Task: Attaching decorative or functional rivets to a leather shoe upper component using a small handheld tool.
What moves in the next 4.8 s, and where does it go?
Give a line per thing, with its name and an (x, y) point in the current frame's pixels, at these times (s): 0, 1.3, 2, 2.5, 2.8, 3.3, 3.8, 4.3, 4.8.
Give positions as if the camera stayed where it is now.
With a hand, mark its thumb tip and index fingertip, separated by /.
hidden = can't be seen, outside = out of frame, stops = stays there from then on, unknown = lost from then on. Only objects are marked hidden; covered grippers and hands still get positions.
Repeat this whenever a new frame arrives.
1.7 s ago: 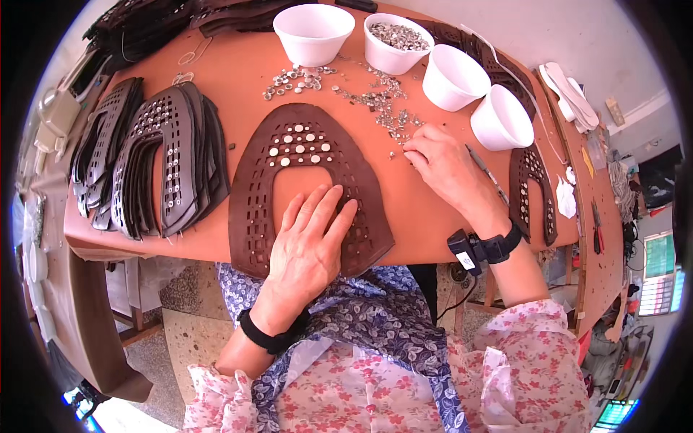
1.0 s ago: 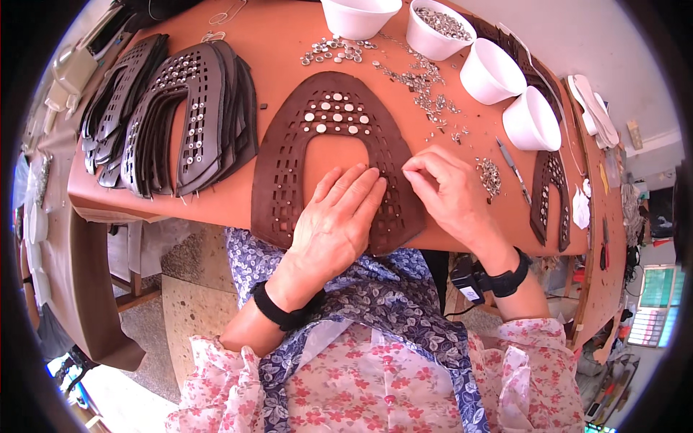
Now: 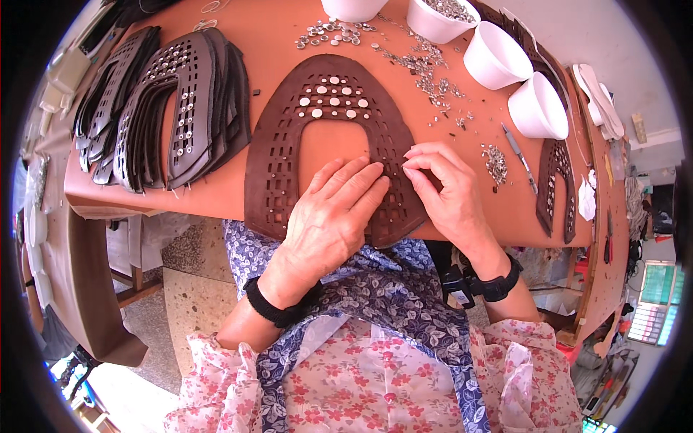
round silver rivet cap: (375, 45) (375, 45) (375, 45) (375, 45) (375, 45) (380, 48) (373, 110) (380, 154) (380, 153)
tiny metal rivet: (405, 163) (406, 165) (449, 141) hidden hidden hidden hidden hidden hidden
left hand: (356, 206)/(381, 181) (354, 197)/(374, 176) (354, 203)/(374, 172) (361, 209)/(379, 176) (361, 212)/(382, 177) (365, 213)/(384, 176) (368, 209)/(388, 172) stops
right hand: (409, 171)/(412, 166) (411, 171)/(413, 166) (453, 146)/(454, 143) (431, 96)/(431, 96) (387, 51)/(387, 51) (383, 48)/(386, 48) (389, 117)/(391, 116) (396, 162)/(393, 154) (403, 179)/(388, 155)

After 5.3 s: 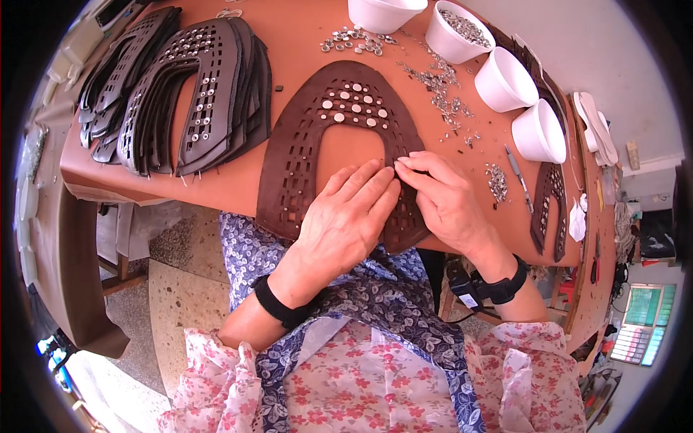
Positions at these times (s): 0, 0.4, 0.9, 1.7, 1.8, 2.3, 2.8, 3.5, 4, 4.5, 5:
round silver rivet cap: hidden hidden (382, 56) (409, 171) (407, 171) (406, 178) stops
right hand: (419, 187)/(400, 168) (415, 120)/(406, 113) (384, 58)/(387, 53) (416, 182)/(415, 173) (416, 184)/(414, 174) (414, 188)/(413, 181) (414, 196)/(408, 185) (414, 189)/(410, 182) (415, 200)/(407, 185) (414, 197)/(404, 176) (406, 205)/(404, 175)

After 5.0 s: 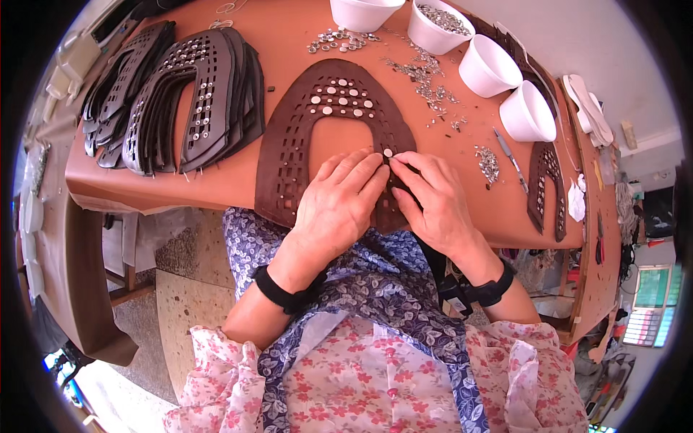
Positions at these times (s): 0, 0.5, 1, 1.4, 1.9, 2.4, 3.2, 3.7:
round silver rivet cap: hidden hidden hidden hidden hidden hidden (364, 52) (396, 177)
left hand: (369, 193)/(383, 165) (374, 191)/(389, 166) (368, 190)/(386, 169) (374, 198)/(386, 170) (376, 207)/(393, 177) (376, 207)/(393, 175) (375, 200)/(386, 172) (363, 200)/(382, 184)
right hand: (399, 191)/(394, 163) (410, 180)/(407, 157) (402, 167)/(402, 160) (406, 150)/(403, 139) (352, 54)/(348, 50) (347, 53)/(351, 52) (367, 58)/(370, 57) (399, 179)/(399, 172)

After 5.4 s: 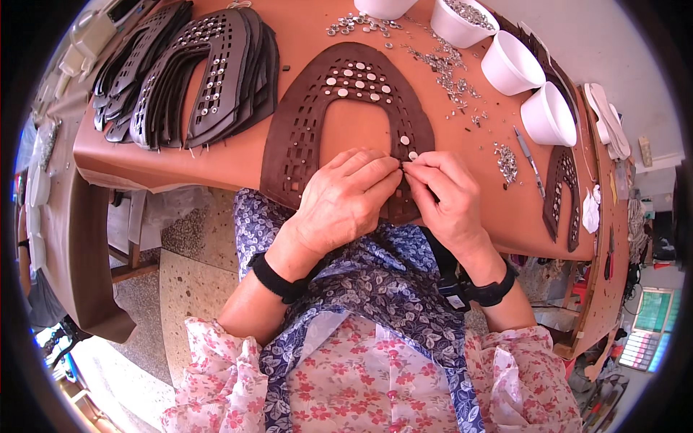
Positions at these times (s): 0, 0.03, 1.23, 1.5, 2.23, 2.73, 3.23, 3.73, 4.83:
round silver rivet cap: (389, 45) (389, 45) (389, 45) (392, 44) (435, 164) (420, 168) (415, 171) stops
left hand: (380, 194)/(394, 174) (380, 194)/(393, 173) (382, 199)/(398, 180) (384, 204)/(397, 183) (379, 209)/(411, 176) (385, 209)/(405, 179) stops
right hand: (409, 177)/(409, 167) (410, 179)/(408, 168) (402, 57)/(399, 51) (397, 49)/(398, 48) (437, 168)/(437, 161) (420, 173)/(422, 168) (419, 180)/(420, 174) (419, 177)/(420, 170) (425, 189)/(417, 173)

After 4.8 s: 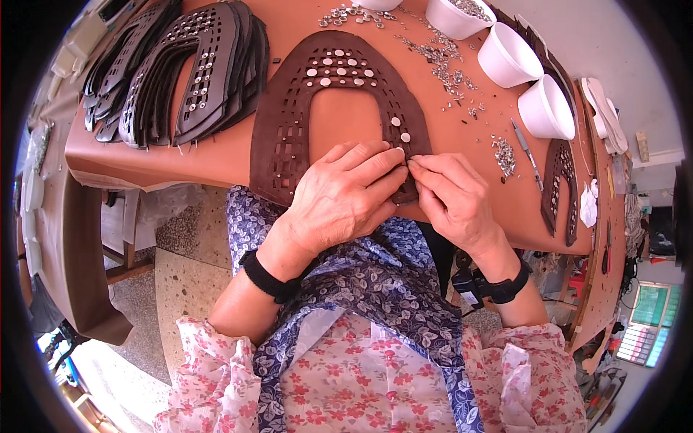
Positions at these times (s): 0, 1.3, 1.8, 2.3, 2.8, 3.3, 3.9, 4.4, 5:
right hand: (421, 183)/(413, 166) (420, 166)/(419, 159) (421, 175)/(413, 162) (421, 176)/(414, 165) (420, 170)/(416, 161) (419, 167)/(418, 160) (420, 178)/(416, 168) (421, 168)/(419, 161) (421, 165)/(420, 158)

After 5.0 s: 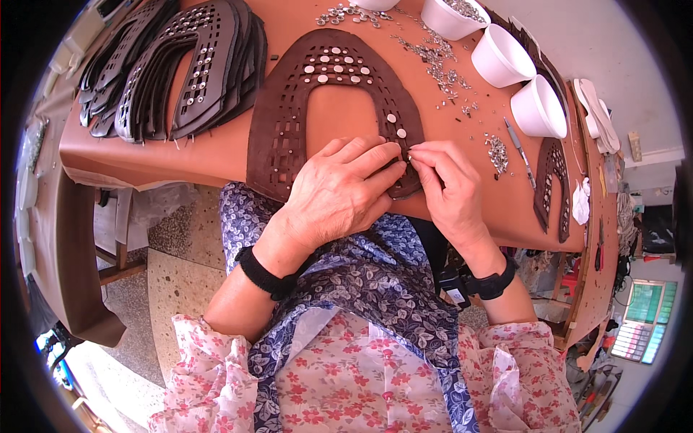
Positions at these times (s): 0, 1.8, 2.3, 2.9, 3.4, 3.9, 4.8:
round silver rivet cap: hidden hidden hidden (378, 28) (373, 24) (409, 153) (395, 160)
left hand: (381, 193)/(398, 166) (378, 191)/(398, 169) (382, 199)/(399, 173) (386, 204)/(402, 175) (383, 195)/(401, 170) (377, 191)/(394, 177) (376, 193)/(386, 178)
right hand: (416, 161)/(415, 155) (405, 137)/(403, 131) (408, 101)/(407, 95) (383, 30)/(384, 29) (378, 34)/(376, 29) (416, 160)/(413, 150) (407, 171)/(401, 161)

